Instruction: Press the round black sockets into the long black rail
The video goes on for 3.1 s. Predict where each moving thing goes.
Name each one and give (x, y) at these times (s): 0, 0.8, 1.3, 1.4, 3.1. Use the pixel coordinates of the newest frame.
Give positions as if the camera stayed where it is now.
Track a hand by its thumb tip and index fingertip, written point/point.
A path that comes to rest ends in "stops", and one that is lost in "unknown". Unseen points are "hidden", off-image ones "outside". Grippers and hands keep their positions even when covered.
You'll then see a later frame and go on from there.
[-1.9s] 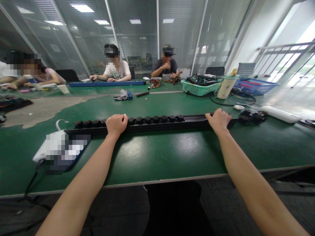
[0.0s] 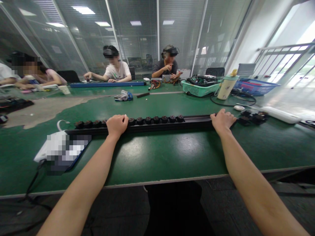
round black socket: (217, 115) hidden hidden hidden (235, 116)
right hand: (214, 114)/(221, 113) (217, 115)/(223, 113) (219, 115)/(225, 114) (219, 115)/(225, 114) (222, 114)/(228, 113)

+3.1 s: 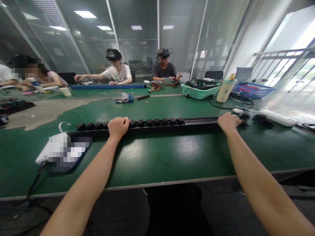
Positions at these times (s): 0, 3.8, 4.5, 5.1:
round black socket: (234, 119) hidden (246, 125) (246, 125)
right hand: (222, 116)/(228, 115) (243, 126)/(256, 124) (189, 109)/(190, 109) (176, 121)/(180, 120)

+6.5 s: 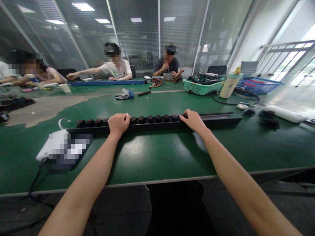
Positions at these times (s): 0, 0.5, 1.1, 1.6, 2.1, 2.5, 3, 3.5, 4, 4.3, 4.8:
round black socket: (185, 117) (187, 116) (189, 116) (191, 116) (192, 116) (194, 116) (196, 115) (198, 115) (200, 115) stops
right hand: (180, 116)/(183, 116) (183, 116)/(186, 116) (186, 116)/(188, 116) (188, 116)/(190, 116) (188, 116)/(192, 115) (191, 115)/(194, 115) (193, 115)/(196, 115) (195, 115)/(199, 114) (195, 115)/(200, 114) (196, 116)/(199, 115) (196, 116)/(200, 116)

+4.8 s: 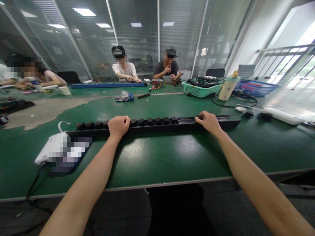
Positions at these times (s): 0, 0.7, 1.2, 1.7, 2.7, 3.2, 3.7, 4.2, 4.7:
round black socket: (201, 117) (205, 118) (207, 117) (208, 117) (213, 117) (215, 117) (216, 117) (219, 116) (220, 116)
right hand: (195, 118)/(200, 119) (199, 118)/(202, 119) (201, 117)/(204, 119) (203, 117)/(206, 118) (207, 117)/(209, 117) (210, 117)/(212, 117) (211, 117)/(214, 117) (216, 116)/(219, 116) (216, 116)/(219, 117)

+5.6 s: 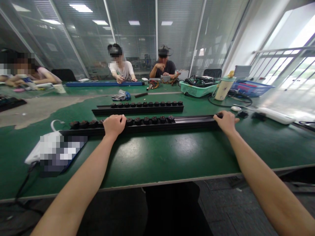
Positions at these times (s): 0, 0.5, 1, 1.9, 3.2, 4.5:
round black socket: (220, 116) (224, 116) (227, 116) hidden (237, 116) hidden
right hand: (215, 116)/(217, 116) (219, 115)/(221, 115) (222, 115)/(225, 115) unknown

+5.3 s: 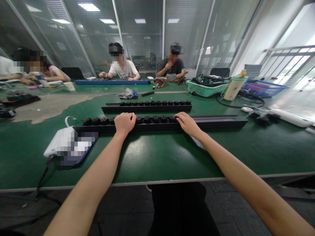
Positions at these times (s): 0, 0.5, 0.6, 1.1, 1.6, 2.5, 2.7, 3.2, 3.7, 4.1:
round black socket: (180, 119) (180, 119) (180, 119) (181, 118) (184, 118) (187, 118) (187, 118) (189, 117) stops
right hand: (177, 118)/(171, 117) (178, 119)/(174, 117) (179, 119)/(174, 117) (181, 119)/(175, 118) (181, 118)/(179, 115) (184, 118)/(182, 116) (184, 118)/(182, 117) (185, 118)/(184, 117) (187, 118)/(185, 117) (187, 118)/(187, 116)

